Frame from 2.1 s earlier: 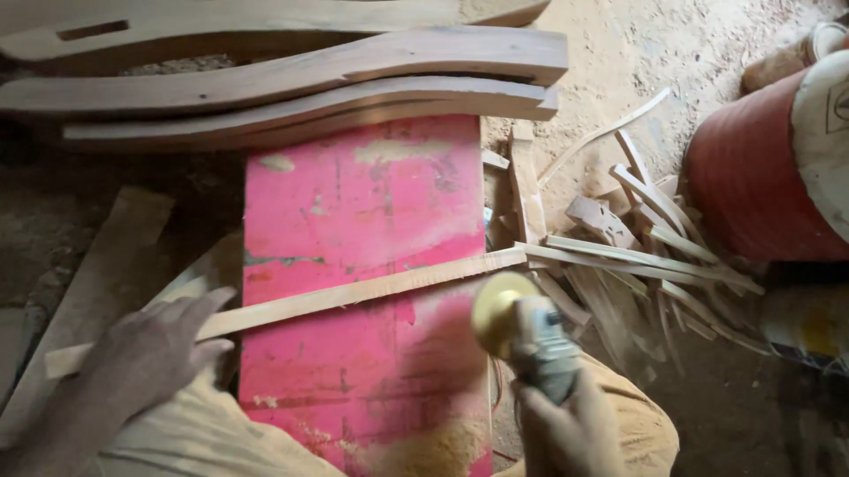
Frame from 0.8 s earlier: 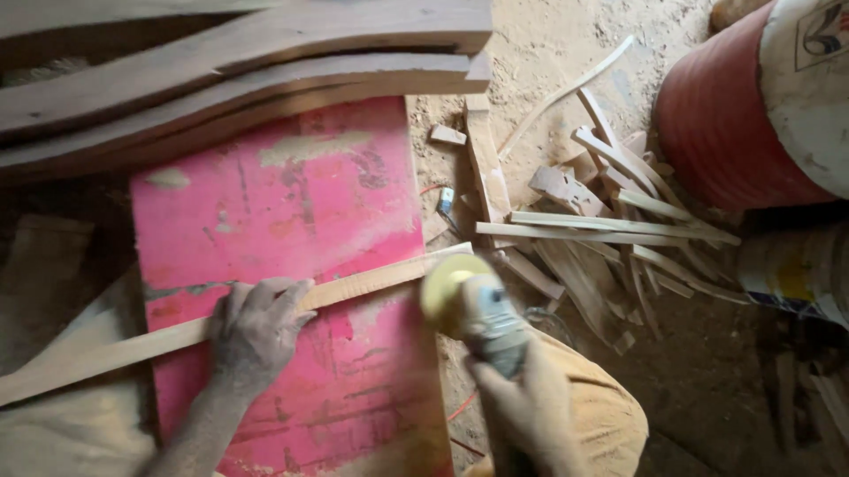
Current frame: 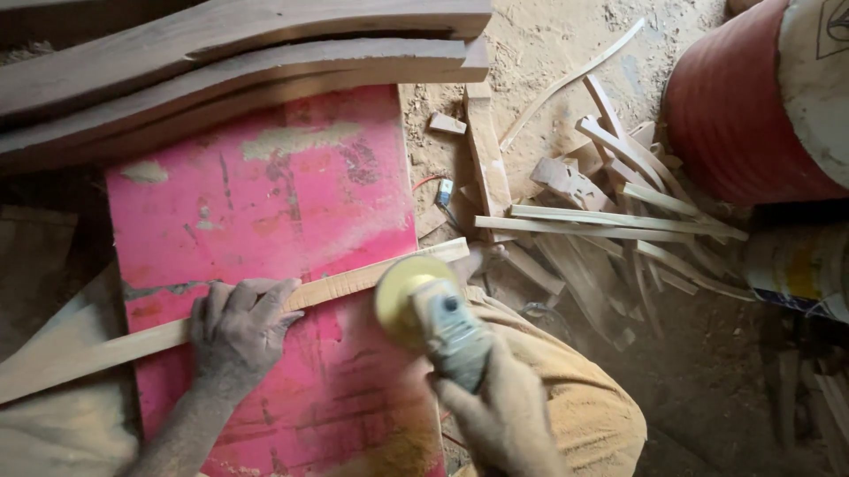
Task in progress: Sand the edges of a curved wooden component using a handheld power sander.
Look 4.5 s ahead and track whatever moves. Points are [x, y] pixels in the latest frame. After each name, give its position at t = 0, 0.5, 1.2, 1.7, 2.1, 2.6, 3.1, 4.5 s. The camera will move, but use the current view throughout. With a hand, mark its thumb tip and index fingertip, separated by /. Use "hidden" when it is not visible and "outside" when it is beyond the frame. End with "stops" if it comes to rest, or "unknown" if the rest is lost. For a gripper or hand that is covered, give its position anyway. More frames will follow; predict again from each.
thin curved wooden slat: [223, 325] [221, 322] [191, 327] [176, 323] [181, 326] [169, 330] [170, 331] [193, 323]
angle grinder with yellow sanding disc: [454, 342] [444, 337] [508, 345] [336, 375] [435, 345] [353, 365] [471, 335] [508, 322]
left hand: [298, 315]/[293, 281] [296, 316]/[289, 281] [225, 341]/[211, 289] [202, 340]/[206, 302] [195, 335]/[207, 303] [195, 338]/[204, 304] [198, 343]/[205, 307] [198, 347]/[207, 309]
right hand: [431, 374]/[469, 339] [431, 372]/[456, 328] [483, 351]/[501, 347] [318, 425]/[359, 364] [410, 375]/[449, 356] [328, 410]/[379, 363] [451, 357]/[473, 336] [489, 326]/[499, 313]

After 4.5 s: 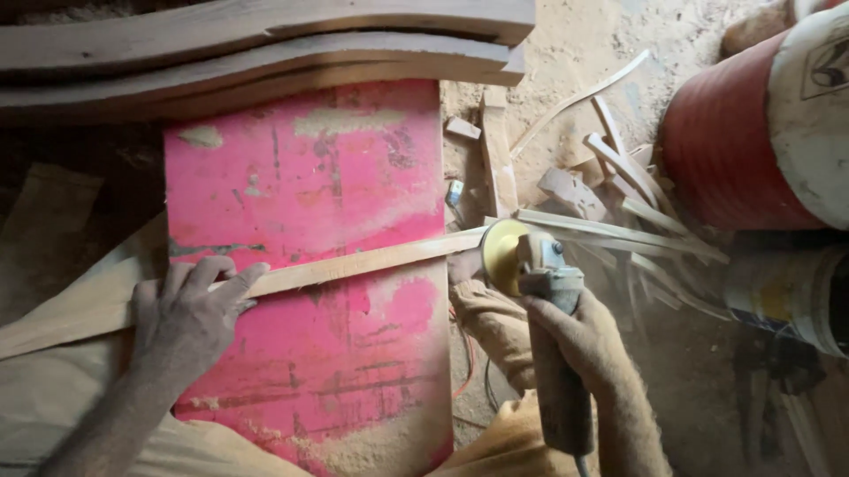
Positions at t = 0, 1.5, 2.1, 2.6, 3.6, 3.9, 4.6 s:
thin curved wooden slat: [245, 286] [246, 286] [243, 291] [246, 293] [264, 281] [269, 276] [275, 278]
angle grinder with yellow sanding disc: [550, 302] [377, 343] [389, 338] [501, 325] [513, 331] [447, 315] [399, 324]
left hand: [248, 310]/[260, 273] [171, 322]/[196, 279] [169, 317]/[202, 278] [179, 324]/[207, 282] [192, 332]/[199, 273] [164, 326]/[183, 286] [154, 332]/[176, 293]
right hand: [535, 304]/[540, 294] [360, 386]/[401, 352] [365, 379]/[407, 339] [477, 330]/[506, 316] [490, 354]/[526, 335] [418, 349]/[467, 316] [376, 358]/[420, 315]

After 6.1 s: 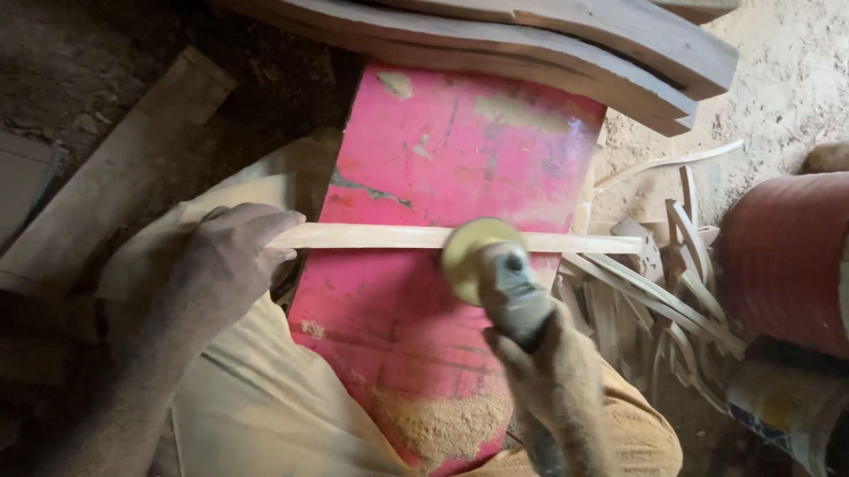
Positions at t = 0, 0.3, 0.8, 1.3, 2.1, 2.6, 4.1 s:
thin curved wooden slat: [418, 237] [418, 238] [418, 241] [411, 237] [441, 219] [411, 216] [435, 216]
angle grinder with yellow sanding disc: [517, 311] [516, 309] [475, 307] [554, 307] [410, 254] [364, 255] [462, 282]
left hand: [282, 250]/[290, 217] [279, 252]/[291, 218] [285, 260]/[289, 222] [267, 248]/[273, 216] [138, 196]/[251, 147] [116, 198]/[244, 146] [239, 196]/[246, 151]
right hand: [488, 334]/[540, 310] [486, 331]/[537, 303] [442, 333]/[486, 301] [526, 330]/[576, 327] [385, 293]/[427, 243] [333, 293]/[381, 233] [425, 306]/[478, 272]

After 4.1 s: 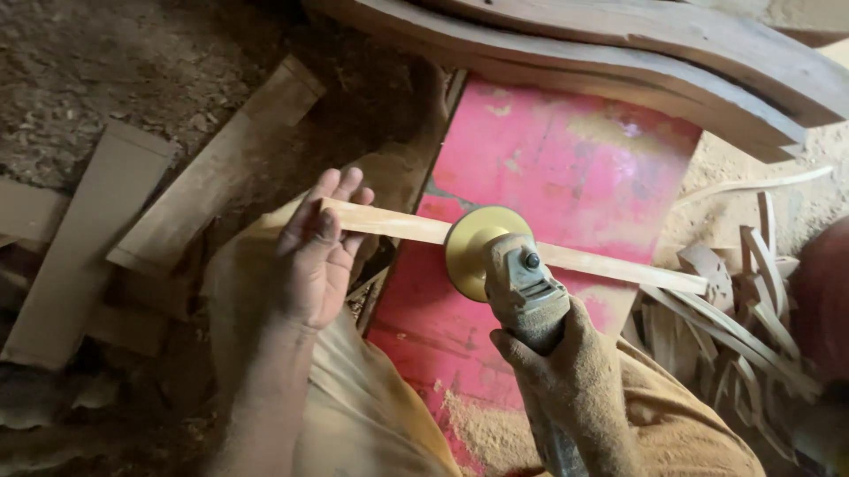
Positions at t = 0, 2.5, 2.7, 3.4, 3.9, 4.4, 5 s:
thin curved wooden slat: [511, 245] hidden hidden [467, 211] [483, 191] [509, 209] [430, 263]
angle grinder with yellow sanding disc: [531, 311] [744, 376] [753, 382] [708, 422] [640, 419] [648, 416] [584, 363]
right hand: [493, 333]/[546, 302] [727, 369]/[738, 369] [737, 371]/[739, 375] [692, 440]/[694, 412] [620, 444]/[626, 413] [632, 444]/[645, 415] [569, 392]/[591, 361]

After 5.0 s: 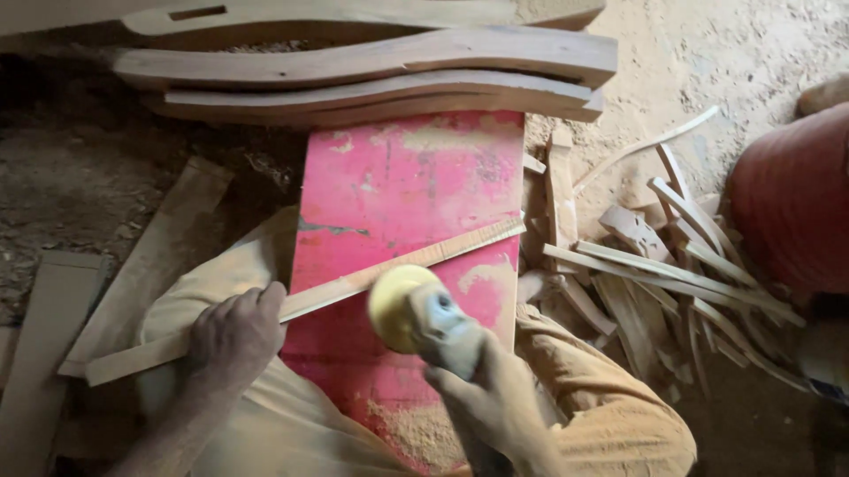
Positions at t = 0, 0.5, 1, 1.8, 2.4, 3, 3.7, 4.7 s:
thin curved wooden slat: [312, 299] [302, 305] [292, 312] [291, 311] [294, 307] [298, 309] [291, 309] [317, 305]
angle grinder with yellow sanding disc: [451, 344] [503, 309] [515, 300] [550, 303] [545, 297] [494, 313] [460, 313] [451, 336]
left hand: [276, 309]/[268, 307] [270, 306]/[267, 308] [269, 310]/[266, 310] [261, 309]/[262, 305] [250, 324]/[241, 317] [252, 316]/[247, 316] [254, 329]/[246, 311] [254, 314]/[252, 318]
right hand: [434, 373]/[465, 341] [477, 325]/[512, 309] [499, 320]/[539, 311] [530, 315]/[570, 309] [525, 311]/[558, 305] [470, 333]/[502, 309] [441, 337]/[475, 308] [438, 357]/[456, 333]

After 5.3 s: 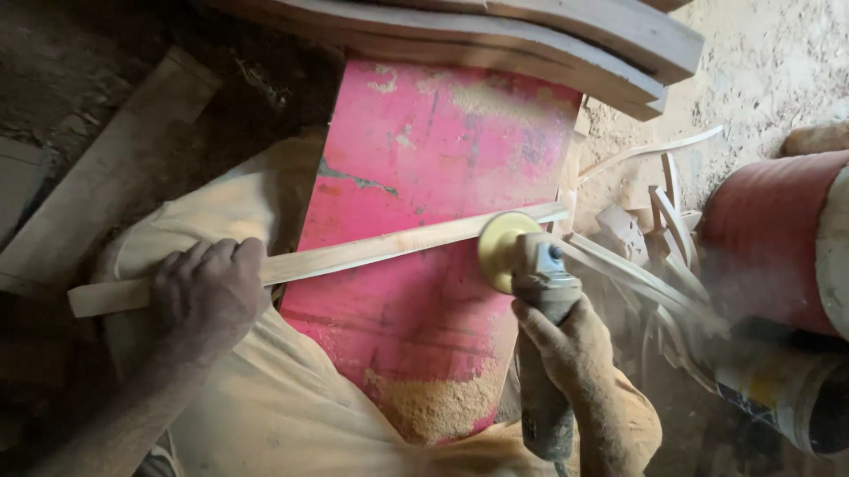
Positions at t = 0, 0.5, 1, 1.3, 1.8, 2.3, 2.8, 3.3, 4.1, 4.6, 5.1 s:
thin curved wooden slat: [322, 260] [325, 257] [323, 258] [320, 259] [312, 264] [323, 260] [426, 184] [427, 190] [318, 170] [340, 177] [361, 184]
angle grinder with yellow sanding disc: [544, 302] [460, 330] [481, 313] [451, 320] [554, 295] [640, 292] [593, 327] [533, 281] [333, 196] [302, 192] [357, 210]
left hand: [248, 262]/[244, 267] [248, 265]/[244, 265] [246, 263]/[243, 267] [242, 266]/[240, 268] [247, 272]/[241, 271] [260, 270]/[255, 258] [307, 196]/[280, 165] [218, 177]/[228, 159] [95, 207]/[158, 130] [99, 202]/[173, 125] [114, 194]/[182, 124]
right hand: [517, 310]/[541, 297] [436, 353]/[455, 320] [467, 339]/[480, 312] [425, 340]/[448, 302] [529, 298]/[555, 283] [619, 289]/[641, 294] [569, 334]/[583, 314] [482, 305]/[499, 248] [327, 256]/[332, 183] [286, 254]/[320, 172] [336, 267]/[359, 189]

